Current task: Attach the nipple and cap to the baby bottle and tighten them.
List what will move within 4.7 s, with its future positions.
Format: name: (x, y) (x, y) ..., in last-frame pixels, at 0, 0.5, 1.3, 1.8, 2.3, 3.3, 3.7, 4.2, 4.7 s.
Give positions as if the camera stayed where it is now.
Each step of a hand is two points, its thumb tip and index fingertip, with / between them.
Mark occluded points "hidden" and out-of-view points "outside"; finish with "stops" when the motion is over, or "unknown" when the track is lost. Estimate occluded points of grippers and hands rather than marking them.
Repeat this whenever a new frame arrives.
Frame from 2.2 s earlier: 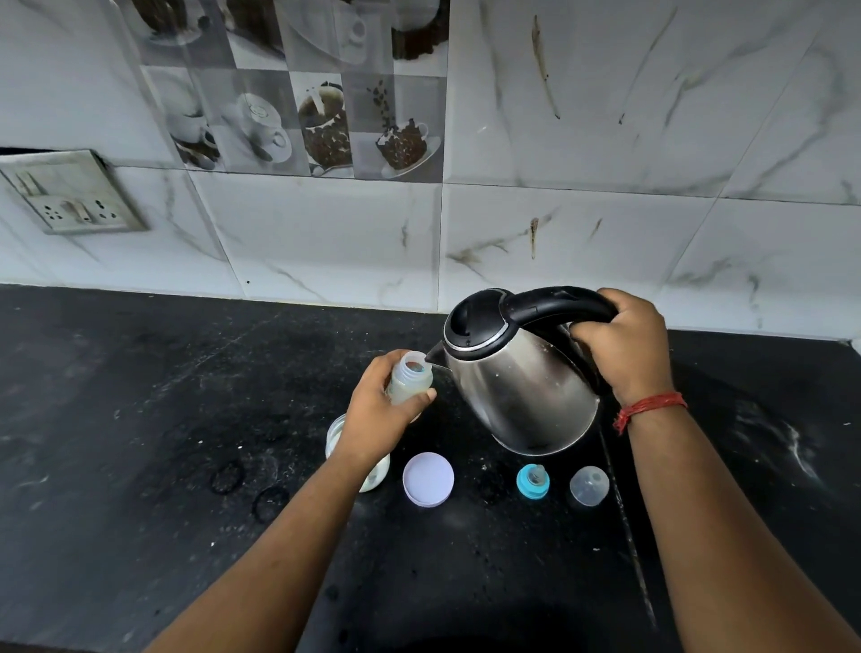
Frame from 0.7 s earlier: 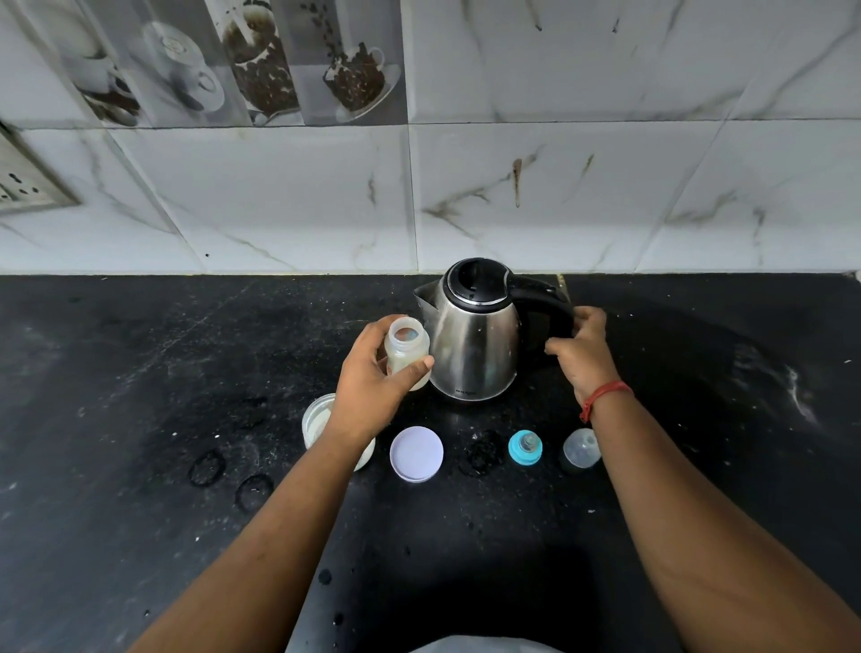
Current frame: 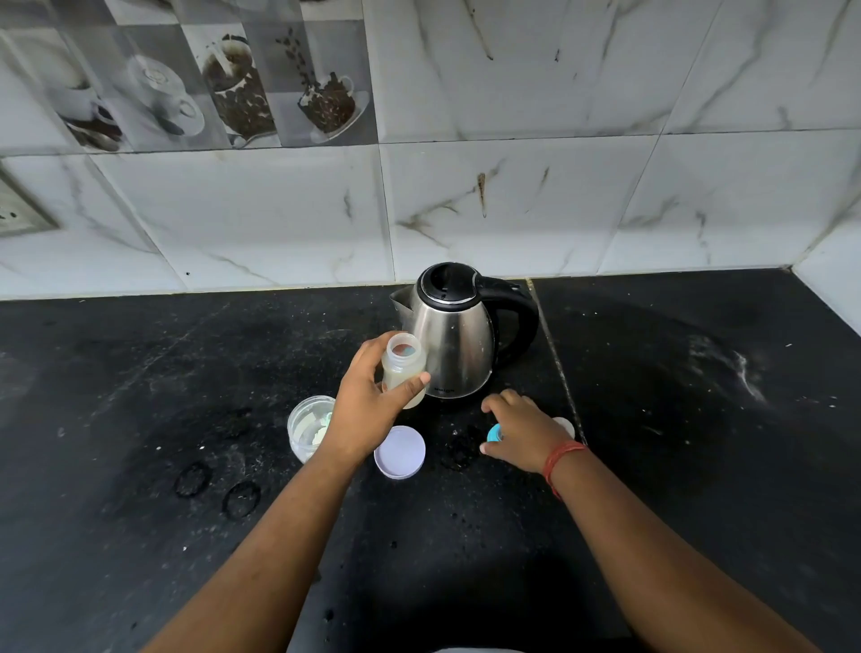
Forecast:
translucent baby bottle: (405, 370) (408, 382) (407, 395) (405, 396) (418, 383) (417, 378) stops
bottle nipple with blue ring: (495, 434) (487, 428) (414, 368) (410, 369) (421, 349) stops
left hand: (427, 375)/(410, 338) (429, 388)/(417, 351) (433, 399)/(412, 361) (434, 398)/(412, 354) (444, 384)/(425, 335) (439, 382)/(425, 333) stops
right hand: (482, 444)/(484, 407) (491, 433)/(478, 412) (420, 382)/(391, 314) (412, 385)/(388, 295) (426, 371)/(418, 285) (402, 380)/(433, 282) (407, 373)/(436, 280) (400, 373)/(430, 280) (416, 366)/(436, 278)

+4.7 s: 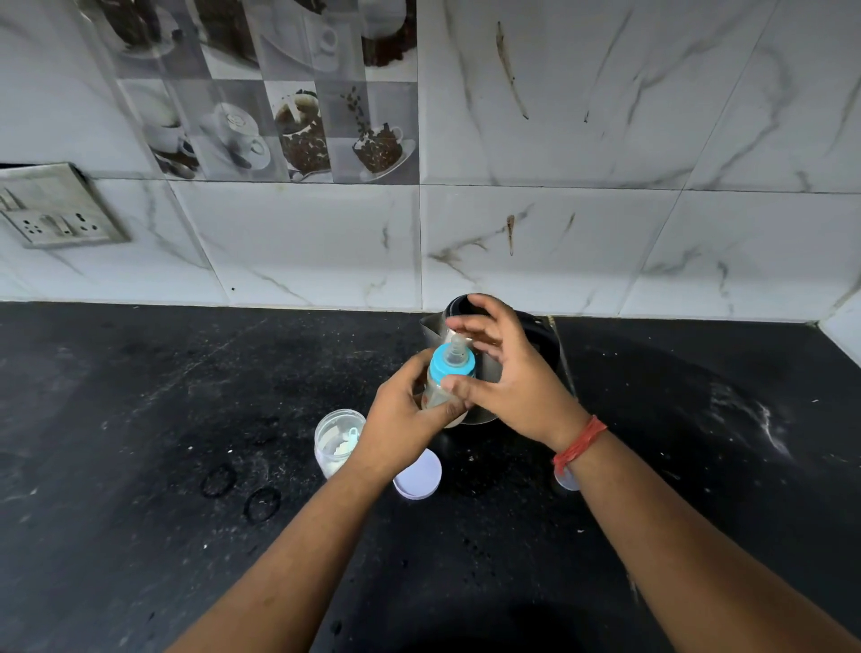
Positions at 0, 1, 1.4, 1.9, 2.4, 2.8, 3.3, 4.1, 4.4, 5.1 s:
translucent baby bottle: (444, 394) (453, 399) (458, 398) (460, 391) (487, 409) (458, 377) (473, 426) (461, 374) (449, 388) (449, 438)
bottle nipple with blue ring: (452, 361) (458, 358) (462, 351) (464, 335) (503, 332) (467, 309) (493, 348) (474, 328) (463, 350) (458, 409)
left hand: (469, 399)/(453, 350) (476, 397)/(461, 347) (480, 394)/(465, 347) (482, 380)/(470, 339) (518, 406)/(531, 393) (488, 378)/(486, 371) (511, 431)/(523, 419) (494, 381)/(483, 371) (482, 387)/(463, 362) (477, 445)/(453, 418)
right hand: (444, 383)/(467, 304) (460, 377)/(461, 309) (451, 369)/(463, 301) (452, 348)/(471, 317) (467, 357)/(406, 345) (434, 338)/(427, 340) (466, 381)/(398, 361) (437, 352)/(439, 348) (425, 352)/(431, 353) (554, 478)/(560, 449)

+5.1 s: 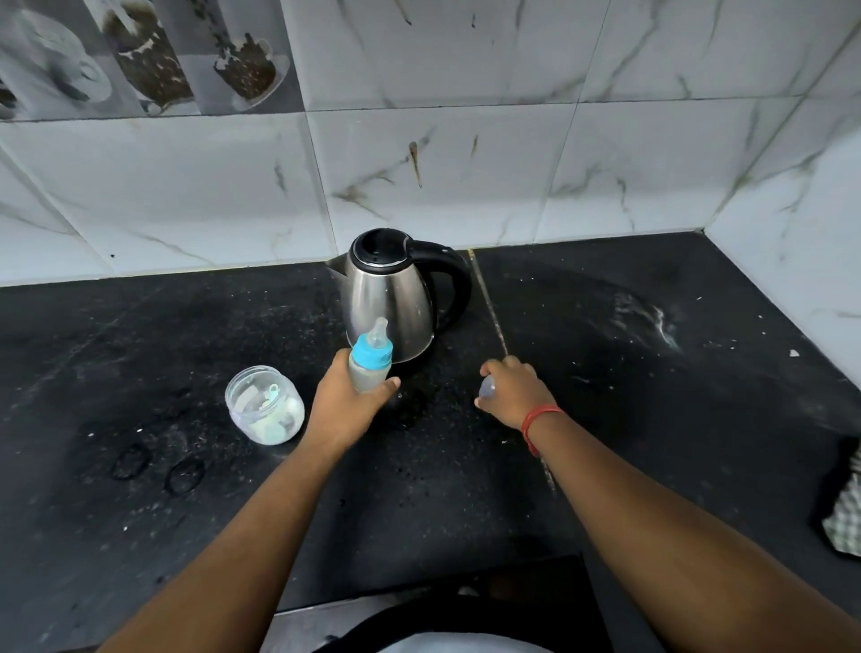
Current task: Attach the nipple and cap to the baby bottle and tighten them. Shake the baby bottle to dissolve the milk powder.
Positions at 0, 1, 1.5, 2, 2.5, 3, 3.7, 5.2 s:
translucent baby bottle: (367, 377) (342, 356) (344, 339) (358, 312) (395, 272) (413, 261) (425, 254) (416, 234)
bottle nipple with blue ring: (373, 347) (349, 333) (354, 317) (368, 281) (423, 218) (443, 208) (462, 196) (453, 169)
clear bottle cap: (488, 388) (359, 317) (364, 300) (375, 264) (436, 198) (453, 189) (476, 174) (467, 148)
left hand: (395, 378)/(369, 357) (370, 364)/(347, 341) (365, 353)/(339, 340) (383, 324)/(360, 297) (361, 285)/(334, 244) (342, 253)/(302, 185) (353, 248)/(309, 169) (321, 217)/(272, 139)
right hand: (478, 399)/(482, 373) (353, 340)/(337, 295) (355, 322)/(340, 278) (354, 299)/(378, 215) (398, 237)/(430, 172) (414, 218)/(447, 161) (438, 191)/(491, 145) (421, 173)/(468, 119)

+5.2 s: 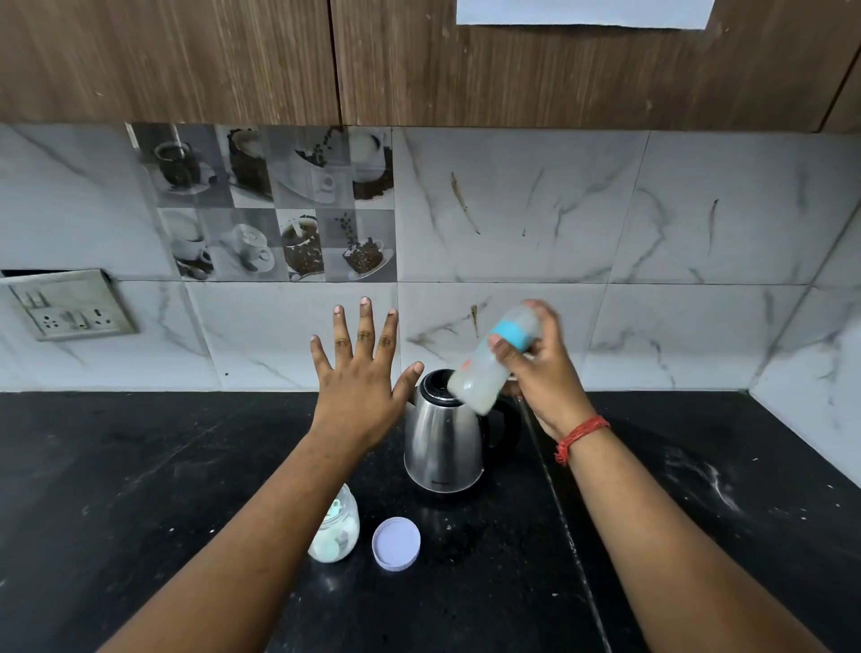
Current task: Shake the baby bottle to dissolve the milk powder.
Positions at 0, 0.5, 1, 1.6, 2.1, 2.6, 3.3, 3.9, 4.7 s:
translucent baby bottle: (482, 377) (480, 364) (483, 354) (492, 336) (486, 351) (501, 327) (486, 345) (480, 345) (494, 323)
bottle nipple with blue ring: (511, 334) (513, 324) (515, 316) (530, 310) (511, 311) (541, 302) (516, 307) (507, 306) (534, 297)
clear bottle cap: (522, 320) (526, 312) (526, 305) (546, 301) (521, 297) (556, 294) (527, 295) (519, 294) (550, 287)
left hand: (416, 361)/(389, 308) (413, 354)/(387, 303) (413, 345)/(387, 296) (414, 343)/(389, 294) (416, 341)/(392, 292) stops
right hand: (489, 336)/(523, 302) (492, 330)/(522, 295) (495, 319)/(526, 288) (505, 309)/(539, 285) (496, 307)/(525, 280) (512, 299)/(542, 281) (502, 302)/(532, 280) (492, 304)/(522, 277) (507, 298)/(541, 275)

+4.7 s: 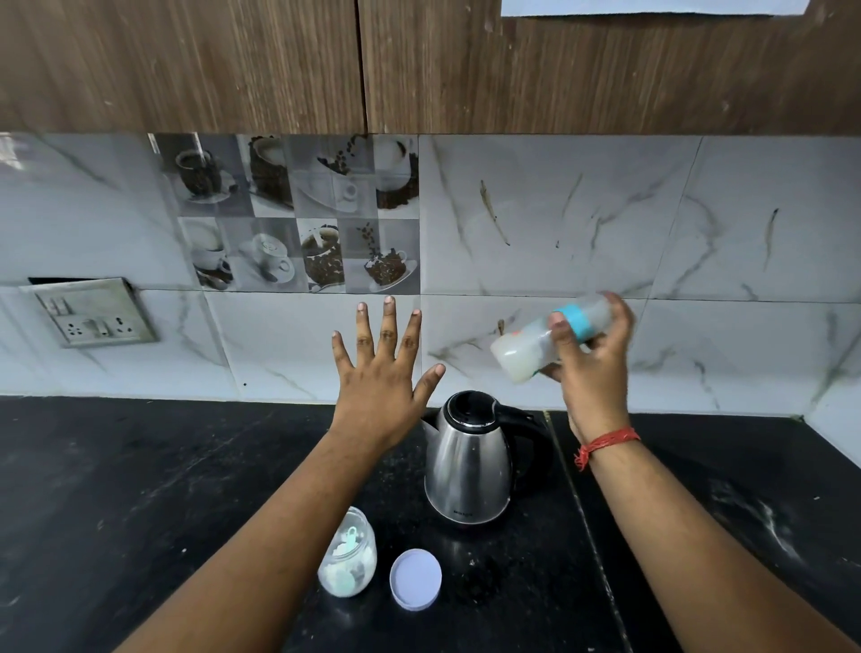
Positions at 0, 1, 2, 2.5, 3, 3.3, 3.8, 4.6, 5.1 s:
translucent baby bottle: (529, 349) (509, 385) (528, 340) (526, 344) (513, 370) (513, 366) (532, 342) (525, 349) (512, 361)
bottle nipple with blue ring: (576, 322) (532, 339) (576, 312) (572, 314) (545, 328) (546, 324) (582, 315) (569, 316) (536, 318)
clear bottle cap: (595, 311) (542, 322) (596, 303) (592, 304) (558, 314) (561, 310) (599, 307) (587, 306) (547, 301)
right hand: (545, 323)/(583, 297) (523, 332)/(553, 295) (544, 312)/(582, 287) (543, 313)/(584, 285) (532, 324)/(566, 292) (534, 321)/(567, 290) (556, 310)/(595, 290) (550, 311)/(587, 286) (530, 308)/(559, 277)

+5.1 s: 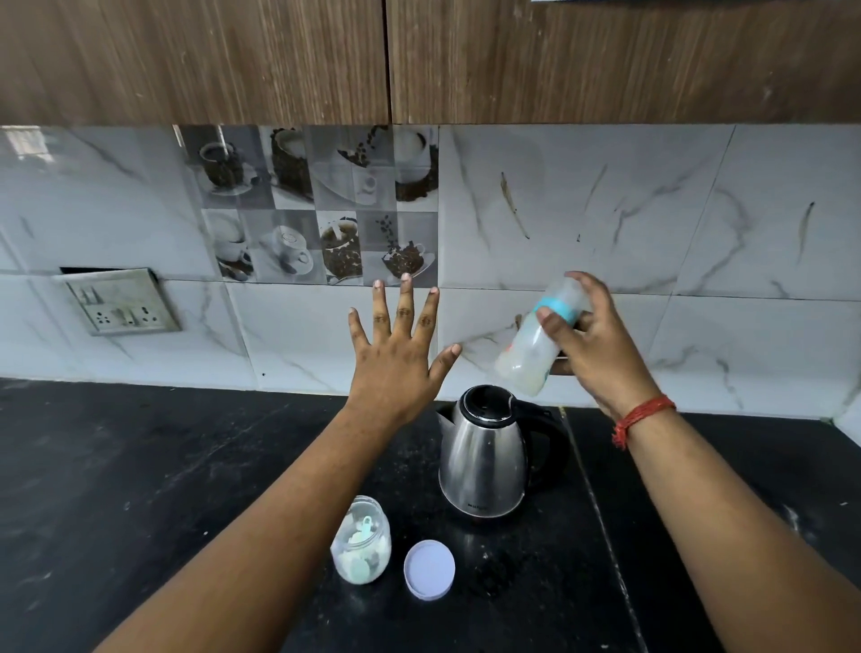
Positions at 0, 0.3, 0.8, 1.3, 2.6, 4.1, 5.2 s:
translucent baby bottle: (530, 355) (540, 336) (554, 319) (552, 327) (554, 334) (524, 393) (542, 553)
bottle nipple with blue ring: (556, 312) (584, 301) (606, 296) (603, 306) (605, 311) (550, 352) (548, 531)
clear bottle cap: (568, 295) (603, 289) (631, 286) (628, 299) (627, 303) (562, 336) (551, 516)
left hand: (453, 342)/(427, 286) (452, 337)/(423, 283) (458, 335)/(428, 279) (457, 338)/(431, 281) (466, 345)/(440, 289) (468, 372)/(445, 319) (487, 504)/(466, 454)
right hand: (550, 302)/(581, 271) (565, 296)/(606, 269) (575, 294)/(620, 269) (570, 306)/(619, 280) (573, 308)/(616, 286) (533, 355)/(559, 318) (526, 544)/(552, 492)

